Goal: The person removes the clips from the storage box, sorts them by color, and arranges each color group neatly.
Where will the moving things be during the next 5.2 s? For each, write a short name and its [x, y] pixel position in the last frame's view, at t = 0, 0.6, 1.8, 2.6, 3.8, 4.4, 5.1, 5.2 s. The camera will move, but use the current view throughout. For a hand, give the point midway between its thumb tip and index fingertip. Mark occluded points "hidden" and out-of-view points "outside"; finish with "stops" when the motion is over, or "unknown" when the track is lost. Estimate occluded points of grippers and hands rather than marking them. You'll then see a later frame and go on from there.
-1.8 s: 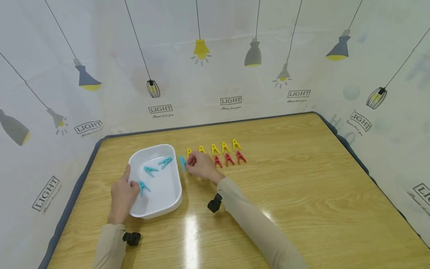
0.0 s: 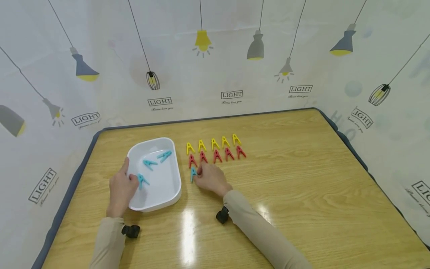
light blue clothespin: [142, 180] [142, 180] [142, 180] [140, 181] [143, 164] [141, 153] [150, 146] [152, 145]
right hand: [198, 174] [198, 153] [150, 155] [149, 177] [151, 162] [148, 152] [157, 146] [159, 145]

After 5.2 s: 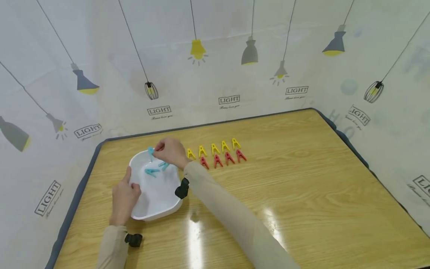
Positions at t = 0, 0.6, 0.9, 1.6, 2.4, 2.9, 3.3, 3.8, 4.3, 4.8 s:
light blue clothespin: [151, 152] [168, 147] [172, 147] [189, 152] [202, 162] [204, 169] [206, 174] [206, 175] stops
right hand: [158, 152] [173, 147] [178, 147] [194, 153] [206, 163] [209, 169] [211, 172] [210, 174] [211, 172] [209, 162]

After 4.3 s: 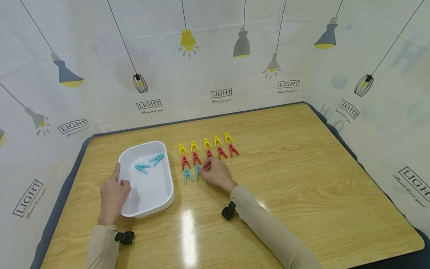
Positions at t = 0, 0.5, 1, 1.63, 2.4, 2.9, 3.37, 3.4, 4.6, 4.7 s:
light blue clothespin: [142, 168] [142, 168] [142, 168] [142, 168] [142, 168] [142, 168] [140, 169] [140, 169] [130, 162] [130, 160]
right hand: [203, 168] [201, 157] [186, 146] [161, 141] [147, 153] [145, 161] [144, 165] [144, 165] [138, 159] [138, 158]

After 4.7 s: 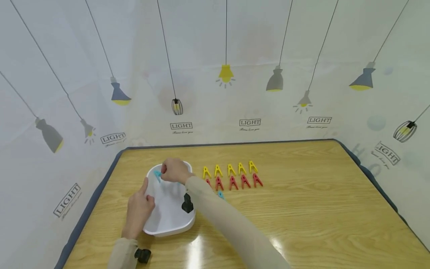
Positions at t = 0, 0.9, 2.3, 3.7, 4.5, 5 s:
light blue clothespin: [158, 174] [174, 163] [210, 161] [233, 187] [235, 196] [235, 196]
right hand: [166, 173] [181, 163] [214, 162] [237, 187] [240, 195] [239, 196]

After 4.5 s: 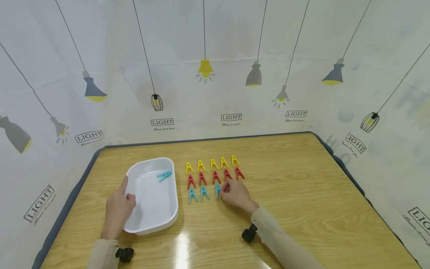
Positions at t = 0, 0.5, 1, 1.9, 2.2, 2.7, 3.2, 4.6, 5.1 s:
right hand: [222, 189] [221, 190] [223, 179] [182, 155] [167, 158] [154, 172] [153, 175] [158, 175] [155, 177]

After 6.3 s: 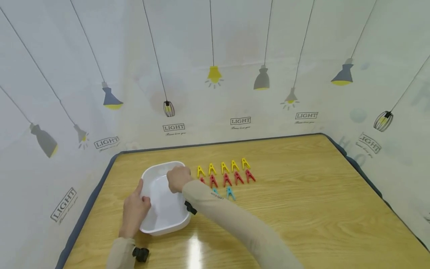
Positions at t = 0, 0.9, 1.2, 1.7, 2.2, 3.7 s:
light blue clothespin: hidden [168, 172] [171, 170] [180, 165] [192, 167] [230, 182]
right hand: [177, 181] [174, 170] [178, 167] [187, 165] [198, 166] [233, 181]

